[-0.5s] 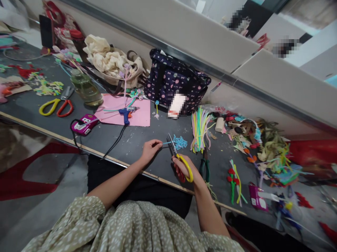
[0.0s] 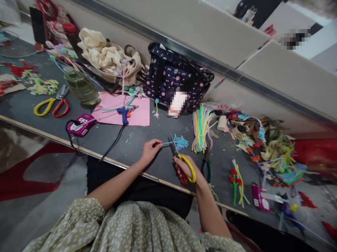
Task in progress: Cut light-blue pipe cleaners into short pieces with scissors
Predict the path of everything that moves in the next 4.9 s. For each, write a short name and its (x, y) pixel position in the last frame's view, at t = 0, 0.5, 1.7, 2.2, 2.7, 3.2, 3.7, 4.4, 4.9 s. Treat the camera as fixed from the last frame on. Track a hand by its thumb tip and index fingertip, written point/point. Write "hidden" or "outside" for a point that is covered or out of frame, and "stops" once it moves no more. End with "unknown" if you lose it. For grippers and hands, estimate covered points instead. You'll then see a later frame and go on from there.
left hand: (163, 144)/(163, 145) (162, 144)/(162, 144) (166, 141)/(163, 143) (167, 143)/(165, 144) (167, 143)/(166, 144) (166, 143)/(165, 146) (168, 141)/(167, 139) (165, 140)/(165, 142) (166, 139)/(164, 142)
right hand: (174, 158)/(174, 161) (173, 157)/(173, 160) (177, 167)/(175, 164) (176, 164)/(173, 162) (175, 162)/(173, 160) (175, 160)/(173, 158) (175, 160)/(173, 157) (173, 160)/(171, 157) (173, 163)/(170, 158)

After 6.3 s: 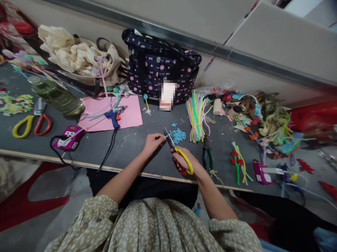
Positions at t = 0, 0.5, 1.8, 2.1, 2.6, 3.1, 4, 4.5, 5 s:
scissors with yellow and red handles: (176, 151) hidden (200, 151) (171, 144) (149, 131) (141, 129) (134, 124) stops
left hand: (166, 137)/(166, 140) (167, 137)/(166, 140) (159, 133)/(162, 131) (144, 142)/(144, 140) (142, 144)/(144, 144) (142, 146)/(145, 146) unknown

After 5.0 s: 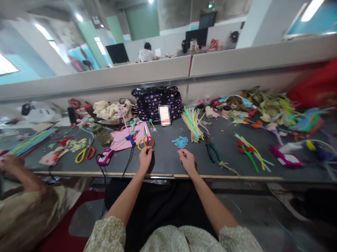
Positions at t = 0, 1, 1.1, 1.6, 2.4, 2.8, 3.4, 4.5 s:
scissors with yellow and red handles: (146, 139) (151, 136) (162, 134) (185, 132) (192, 130) (191, 130) (203, 126) (196, 128)
right hand: (179, 151)/(177, 153) (172, 147)/(169, 146) (172, 142)/(169, 140) (179, 132)/(179, 129) (190, 128)/(187, 126) (188, 129)/(185, 128) (202, 122)/(199, 119) (193, 126)/(191, 125)

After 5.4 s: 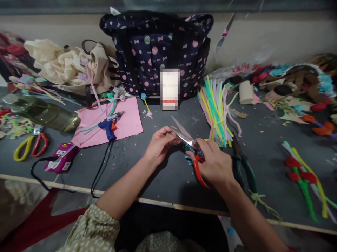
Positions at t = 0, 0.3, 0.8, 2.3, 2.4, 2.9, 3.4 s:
left hand: (178, 134)/(174, 132) (179, 135)/(175, 131) (179, 135)/(176, 132) (179, 133)/(174, 132) (179, 133)/(174, 131) (175, 132)/(172, 129) (173, 129)/(168, 126)
right hand: (190, 151)/(194, 143) (189, 150)/(194, 141) (190, 149)/(195, 141) (194, 151)/(193, 141) (197, 151)/(194, 140) (196, 151)/(193, 139) (194, 147)/(195, 135)

